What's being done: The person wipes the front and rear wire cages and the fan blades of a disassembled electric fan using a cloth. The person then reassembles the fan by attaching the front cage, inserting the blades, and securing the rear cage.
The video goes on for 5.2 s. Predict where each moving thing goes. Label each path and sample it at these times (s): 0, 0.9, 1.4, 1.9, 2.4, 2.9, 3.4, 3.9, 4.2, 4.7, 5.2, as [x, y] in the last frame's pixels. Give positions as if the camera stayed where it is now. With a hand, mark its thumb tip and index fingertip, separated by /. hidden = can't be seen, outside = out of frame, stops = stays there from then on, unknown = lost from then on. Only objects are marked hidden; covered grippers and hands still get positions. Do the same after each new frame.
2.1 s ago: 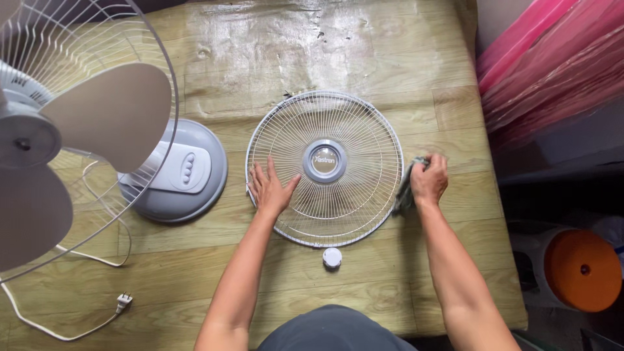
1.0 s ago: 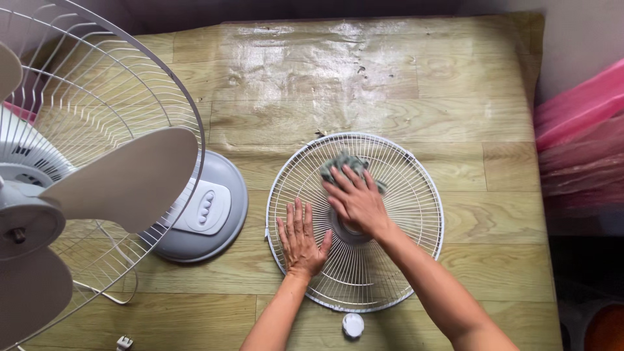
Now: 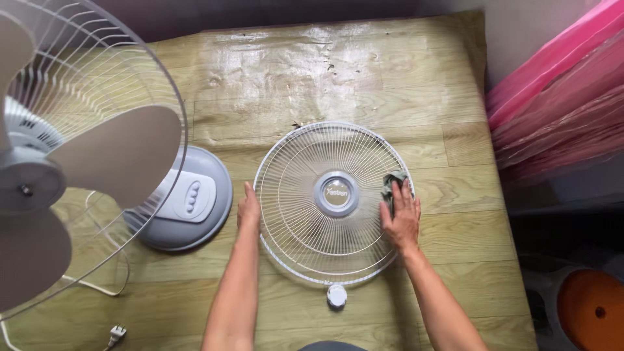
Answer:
round white wire front fan cage: [335, 201] [383, 188] [324, 159] [349, 145] [336, 150] [361, 147] [356, 180] [334, 161] [387, 132] [355, 186] [316, 174]
gray-green cloth: [394, 188] [439, 101] [333, 217] [332, 244] [343, 187] [374, 197] [380, 103] [338, 219] [373, 197] [405, 108] [369, 169]
left hand: [247, 185]/[251, 198] [341, 209]/[347, 212] [263, 154]/[288, 161] [294, 208]/[310, 204] [293, 191]/[307, 199] [324, 268]/[312, 211] [322, 228]/[328, 237] [296, 189]/[310, 183] [323, 221]/[323, 212] [297, 208]/[314, 217] [257, 178]/[277, 177]
right hand: [385, 202]/[397, 188] [425, 120]/[449, 75] [310, 256]/[307, 249] [333, 269]/[332, 234] [332, 200]/[341, 165] [388, 177]/[365, 164] [384, 93]/[376, 62] [315, 244]/[314, 225] [332, 230]/[328, 202] [390, 118]/[394, 84] [363, 174]/[365, 163]

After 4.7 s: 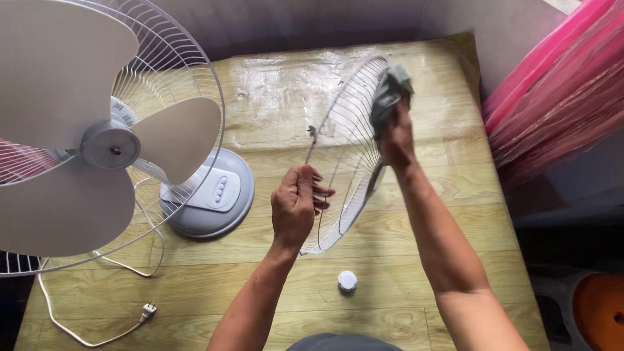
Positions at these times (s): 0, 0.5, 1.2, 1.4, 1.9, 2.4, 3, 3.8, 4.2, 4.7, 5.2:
round white wire front fan cage: [353, 156] [322, 151] [324, 149] [317, 146] [325, 131] [330, 148] [323, 156] [288, 161] [315, 160] [351, 182] [331, 179]
gray-green cloth: [390, 98] [368, 162] [359, 131] [353, 167] [367, 153] [364, 170] [362, 168] [308, 184] [344, 146] [383, 154] [323, 176]
left hand: [307, 168]/[320, 180] [276, 150]/[291, 153] [304, 181]/[317, 170] [303, 174]/[317, 163] [313, 179]/[298, 138] [307, 181]/[309, 164] [303, 186]/[317, 162] [267, 187]/[270, 167] [288, 186]/[304, 173] [271, 153]/[294, 120] [301, 176]/[326, 164]
right hand: [379, 105]/[381, 81] [362, 165]/[364, 159] [359, 137]/[363, 120] [341, 181]/[341, 159] [369, 156]/[368, 152] [357, 149]/[354, 144] [360, 164]/[345, 160] [309, 206]/[308, 186] [343, 152]/[344, 131] [384, 159]/[380, 158] [336, 203]/[329, 185]

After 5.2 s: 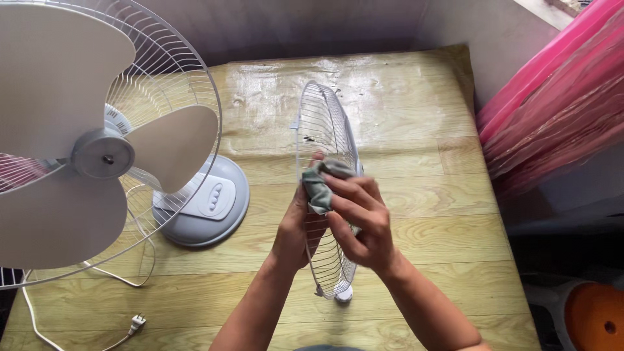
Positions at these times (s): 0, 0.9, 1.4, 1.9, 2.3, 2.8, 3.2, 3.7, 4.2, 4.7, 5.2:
round white wire front fan cage: [331, 185] [336, 151] [381, 198] [336, 177] [383, 186] [369, 192] [350, 149] [360, 162] [372, 159] [372, 186] [339, 151]
gray-green cloth: [324, 183] [405, 174] [437, 190] [459, 168] [318, 163] [430, 82] [404, 155] [371, 143] [403, 133] [438, 89] [353, 221]
left hand: [301, 182]/[326, 170] [239, 200]/[271, 167] [309, 290]/[296, 248] [263, 176]/[253, 154] [313, 194]/[308, 164] [300, 214]/[295, 177] [276, 186]/[260, 153] [287, 201]/[273, 170] [296, 206]/[283, 171] [311, 211]/[306, 177] [291, 182]/[276, 155]
right hand: [336, 211]/[329, 193] [432, 148]/[415, 140] [501, 156]/[447, 159] [455, 164]/[460, 145] [320, 213]/[306, 170] [420, 107]/[418, 75] [398, 180]/[396, 155] [344, 163]/[360, 130] [366, 175]/[398, 128] [398, 120]/[418, 86] [343, 224]/[347, 219]

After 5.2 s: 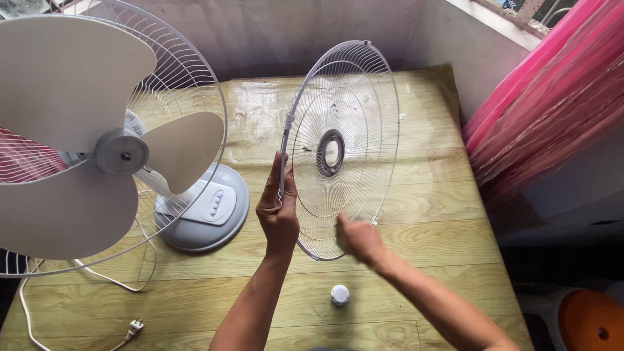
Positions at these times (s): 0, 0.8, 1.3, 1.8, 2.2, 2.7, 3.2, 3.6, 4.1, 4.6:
round white wire front fan cage: [335, 152] [335, 145] [356, 186] [337, 186] [336, 198] [334, 180] [338, 185] [334, 193] [346, 201] [337, 208]
gray-green cloth: [349, 224] [369, 208] [356, 147] [384, 155] [355, 166] [357, 189] [382, 157] [410, 145] [362, 160] [333, 178]
left hand: [291, 181]/[277, 156] [272, 177]/[260, 150] [329, 204]/[333, 179] [326, 209]/[312, 165] [324, 190]/[338, 150] [346, 198]/[360, 154] [319, 202]/[349, 166] [298, 204]/[316, 164] [322, 214]/[348, 166] [306, 218]/[324, 170]
right hand: [340, 227]/[344, 222] [369, 205]/[376, 204] [391, 135]/[383, 128] [406, 114]/[402, 129] [380, 121]/[374, 136] [366, 161]/[357, 146] [425, 125]/[421, 108] [448, 112]/[423, 124] [384, 125]/[373, 138] [338, 168]/[334, 154]

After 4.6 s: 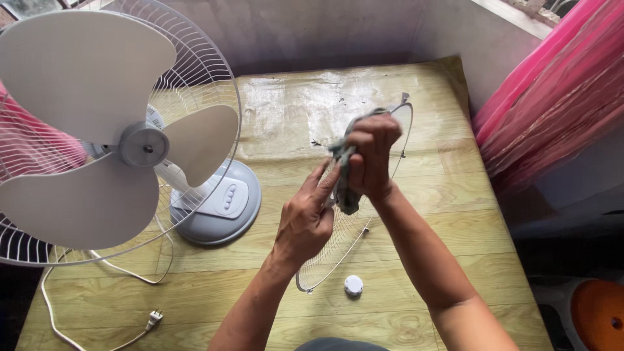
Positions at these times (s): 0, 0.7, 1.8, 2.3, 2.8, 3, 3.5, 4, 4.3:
round white wire front fan cage: [353, 195] [341, 185] [359, 185] [356, 189] [363, 186] [366, 186] [368, 201] [359, 165] [338, 178]
gray-green cloth: [349, 166] [399, 137] [356, 168] [426, 128] [405, 118] [410, 122] [404, 124] [422, 126] [372, 140]
left hand: [321, 206]/[340, 158] [290, 211]/[312, 180] [356, 164]/[350, 146] [348, 186]/[341, 150] [345, 174]/[363, 152] [339, 183]/[367, 151] [348, 190]/[374, 148] [335, 173]/[367, 161] [347, 167]/[356, 133]
right hand: [354, 155]/[349, 142] [438, 95]/[419, 111] [360, 133]/[368, 138] [460, 95]/[438, 117] [426, 99]/[415, 116] [433, 102]/[418, 119] [424, 116]/[438, 113] [448, 109]/[435, 117] [393, 128]/[376, 135]

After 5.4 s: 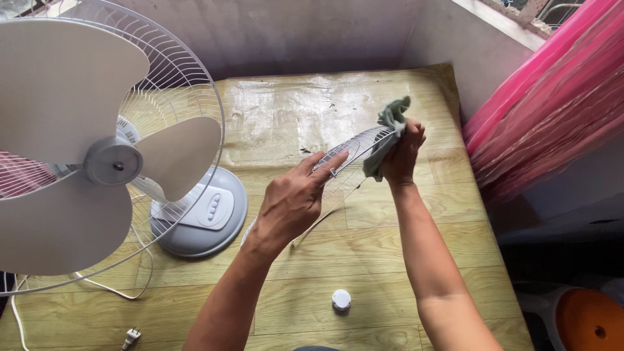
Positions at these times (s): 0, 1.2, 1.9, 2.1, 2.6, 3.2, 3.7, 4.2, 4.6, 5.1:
round white wire front fan cage: [333, 171] [322, 161] [310, 160] [312, 158] [369, 157] [343, 161] [343, 149] [250, 191] [85, 183] [85, 168]
gray-green cloth: [387, 137] [357, 168] [364, 212] stops
left hand: [320, 177]/[346, 152] [316, 160]/[331, 136] [236, 144]/[227, 113] [237, 146]/[222, 116] [260, 160]/[247, 151] [226, 174]/[243, 196] [210, 182]/[233, 199] outside/[72, 239] outside outside
right hand: [392, 131]/[402, 118] [341, 190]/[352, 165] [372, 191]/[382, 189] [369, 209]/[384, 182] [467, 180]/[458, 183] [425, 203]/[412, 204] [447, 172]/[431, 189] [360, 35]/[361, 64] [194, 39]/outside [158, 45]/outside

